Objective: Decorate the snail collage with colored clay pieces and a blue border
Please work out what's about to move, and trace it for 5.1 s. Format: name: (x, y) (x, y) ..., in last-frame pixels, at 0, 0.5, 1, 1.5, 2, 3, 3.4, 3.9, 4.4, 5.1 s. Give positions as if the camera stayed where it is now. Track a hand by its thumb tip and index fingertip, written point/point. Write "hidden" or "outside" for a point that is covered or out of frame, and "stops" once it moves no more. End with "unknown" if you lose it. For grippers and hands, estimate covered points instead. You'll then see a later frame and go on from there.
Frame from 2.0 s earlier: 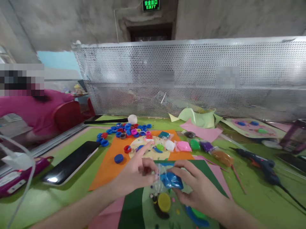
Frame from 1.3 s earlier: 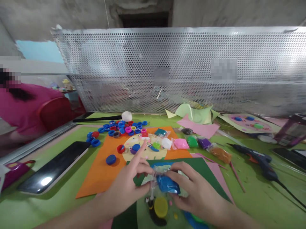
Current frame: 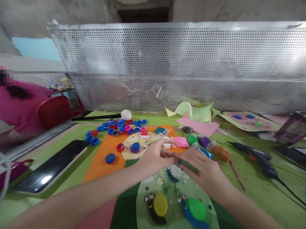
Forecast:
left hand: (179, 161)/(175, 145) (167, 140)/(170, 143) (166, 142)/(171, 149) (167, 145)/(173, 149) stops
right hand: (180, 164)/(173, 157) (183, 159)/(178, 156) (183, 163)/(176, 164) (195, 164)/(177, 158) (198, 165)/(177, 153) (202, 168)/(182, 156) (198, 168)/(179, 156) (202, 169)/(179, 155) (199, 166)/(178, 154) (200, 168)/(178, 151)

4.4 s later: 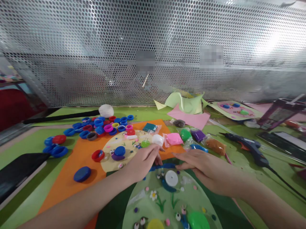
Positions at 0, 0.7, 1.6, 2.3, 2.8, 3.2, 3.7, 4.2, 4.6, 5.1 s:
left hand: (159, 147)/(166, 151) (159, 148)/(165, 152) (158, 149)/(162, 140) (159, 154)/(166, 140) (160, 152)/(166, 139) (160, 152)/(165, 140) (167, 172)/(183, 143) (166, 174)/(179, 144) (171, 174)/(176, 142) (172, 174)/(177, 142)
right hand: (197, 169)/(173, 156) (199, 170)/(172, 153) (199, 172)/(172, 149) (176, 170)/(168, 148) (174, 165)/(167, 145) (175, 166)/(167, 147) (183, 159)/(169, 146) stops

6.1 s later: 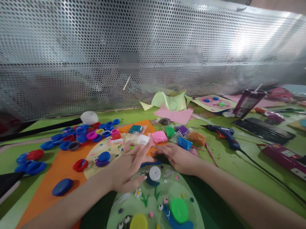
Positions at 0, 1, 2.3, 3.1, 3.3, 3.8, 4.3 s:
left hand: (149, 180)/(153, 143) (142, 182)/(149, 142) (142, 184)/(146, 139) (144, 181)/(147, 138) (141, 182)/(146, 139) (143, 192)/(149, 145) (142, 193)/(149, 144)

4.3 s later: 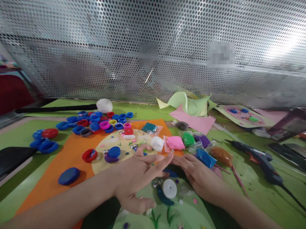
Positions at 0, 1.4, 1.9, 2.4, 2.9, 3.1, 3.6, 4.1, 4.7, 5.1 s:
left hand: (158, 216)/(174, 154) (158, 215)/(175, 157) (157, 216)/(175, 160) (157, 220)/(174, 155) (159, 222)/(174, 152) (156, 222)/(172, 150) (154, 214)/(169, 147) (155, 201)/(169, 149) (152, 186)/(169, 148) (144, 189)/(168, 155)

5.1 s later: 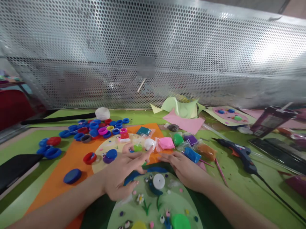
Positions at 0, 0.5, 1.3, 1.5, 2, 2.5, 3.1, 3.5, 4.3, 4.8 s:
left hand: (136, 181)/(154, 151) (131, 188)/(140, 156) (133, 188)/(141, 159) (130, 191)/(138, 160) (134, 197)/(142, 159) (130, 195)/(138, 160) (131, 196)/(136, 160) (132, 190)/(137, 160) (135, 194)/(141, 162) (133, 202)/(140, 166)
right hand: (176, 166)/(160, 157) (174, 166)/(158, 156) (174, 166)/(157, 154) (174, 166)/(158, 154) (175, 166)/(158, 155) (171, 168)/(154, 156) (174, 176)/(153, 159) (174, 176)/(152, 157) (171, 174)/(153, 152) (171, 174)/(153, 152)

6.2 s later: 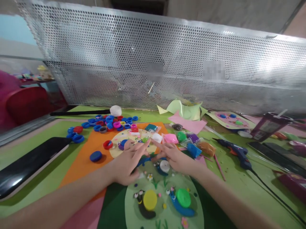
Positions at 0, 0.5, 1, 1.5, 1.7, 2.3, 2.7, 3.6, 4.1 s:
left hand: (139, 167)/(150, 140) (138, 166)/(149, 139) (141, 167)/(151, 142) (142, 168)/(154, 147) (143, 168)/(155, 148) (145, 168)/(154, 144) (154, 167)/(158, 140) (157, 169)/(156, 138) (158, 174)/(159, 142)
right hand: (170, 160)/(152, 139) (170, 160)/(156, 137) (172, 159)/(156, 140) (176, 154)/(165, 133) (178, 158)/(167, 136) (182, 161)/(166, 141) (183, 159)/(168, 136) (175, 160)/(166, 137) (177, 160)/(166, 139)

